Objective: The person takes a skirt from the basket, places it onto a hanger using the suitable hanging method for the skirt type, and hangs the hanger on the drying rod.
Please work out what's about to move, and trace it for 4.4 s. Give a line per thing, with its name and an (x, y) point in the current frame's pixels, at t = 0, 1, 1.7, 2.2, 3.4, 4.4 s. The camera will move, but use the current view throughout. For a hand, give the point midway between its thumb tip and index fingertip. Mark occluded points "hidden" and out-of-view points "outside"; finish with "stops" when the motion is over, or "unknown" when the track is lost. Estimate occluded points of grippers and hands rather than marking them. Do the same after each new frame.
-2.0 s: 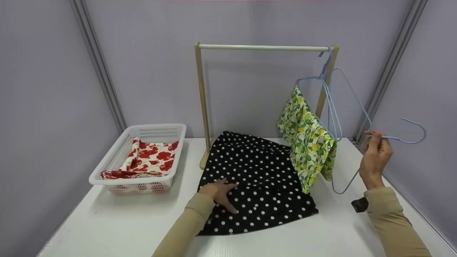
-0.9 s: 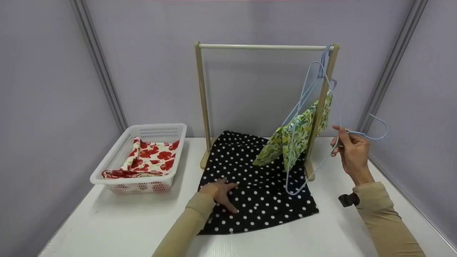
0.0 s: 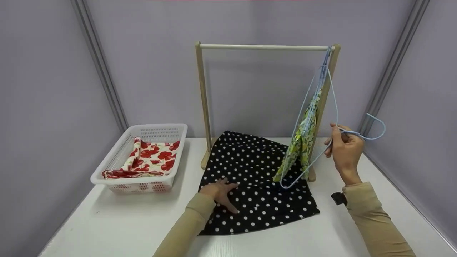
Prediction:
light blue wire hanger: (326, 128) (314, 140) (308, 139) (308, 146) (309, 152) (310, 155)
left hand: (236, 198) (236, 198) (236, 198) (236, 197) (272, 204) (276, 189)
right hand: (330, 125) (312, 136) (307, 133) (309, 137) (307, 144) (309, 148)

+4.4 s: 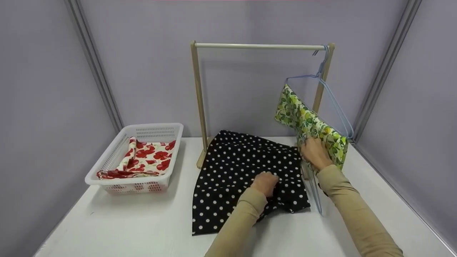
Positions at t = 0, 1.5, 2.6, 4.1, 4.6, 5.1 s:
light blue wire hanger: (306, 153) (290, 156) (282, 158) (265, 161) (260, 162) (251, 164)
black polka-dot skirt: (248, 181) (240, 176) (243, 181) stops
left hand: (272, 188) (259, 171) (278, 185) (261, 151) (260, 148) (253, 150)
right hand: (304, 147) (288, 149) (277, 149) (278, 175) (272, 175) (270, 176)

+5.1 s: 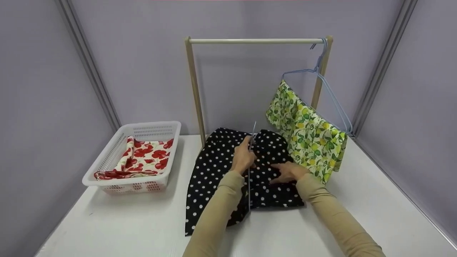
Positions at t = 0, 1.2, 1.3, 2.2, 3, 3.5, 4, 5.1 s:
light blue wire hanger: (250, 161) (247, 161) (247, 161) (249, 148) (253, 137) (261, 116) (263, 103) (284, 86)
black polka-dot skirt: (241, 178) (242, 179) (242, 179) (244, 170) (246, 166) (244, 154) (255, 141) (263, 127)
left hand: (252, 147) (247, 146) (248, 146) (252, 134) (251, 125) (256, 159) (260, 160) (270, 145)
right hand: (269, 173) (269, 175) (269, 175) (258, 170) (248, 167) (260, 148) (262, 134) (280, 118)

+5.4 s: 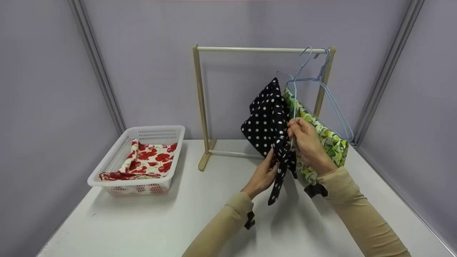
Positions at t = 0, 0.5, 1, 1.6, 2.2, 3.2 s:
light blue wire hanger: (294, 91) (302, 90) (308, 89) (307, 86) (308, 82) (312, 88)
black polka-dot skirt: (271, 132) (277, 131) (282, 129) (283, 126) (285, 125) (288, 133)
left hand: (276, 153) (284, 161) (291, 168) (287, 163) (290, 164) (289, 167)
right hand: (288, 124) (295, 123) (298, 122) (299, 117) (302, 112) (314, 117)

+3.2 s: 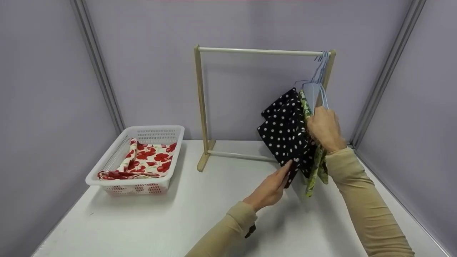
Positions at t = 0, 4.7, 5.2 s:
left hand: (288, 168) (140, 177) (132, 164)
right hand: (313, 119) (309, 184) (308, 180)

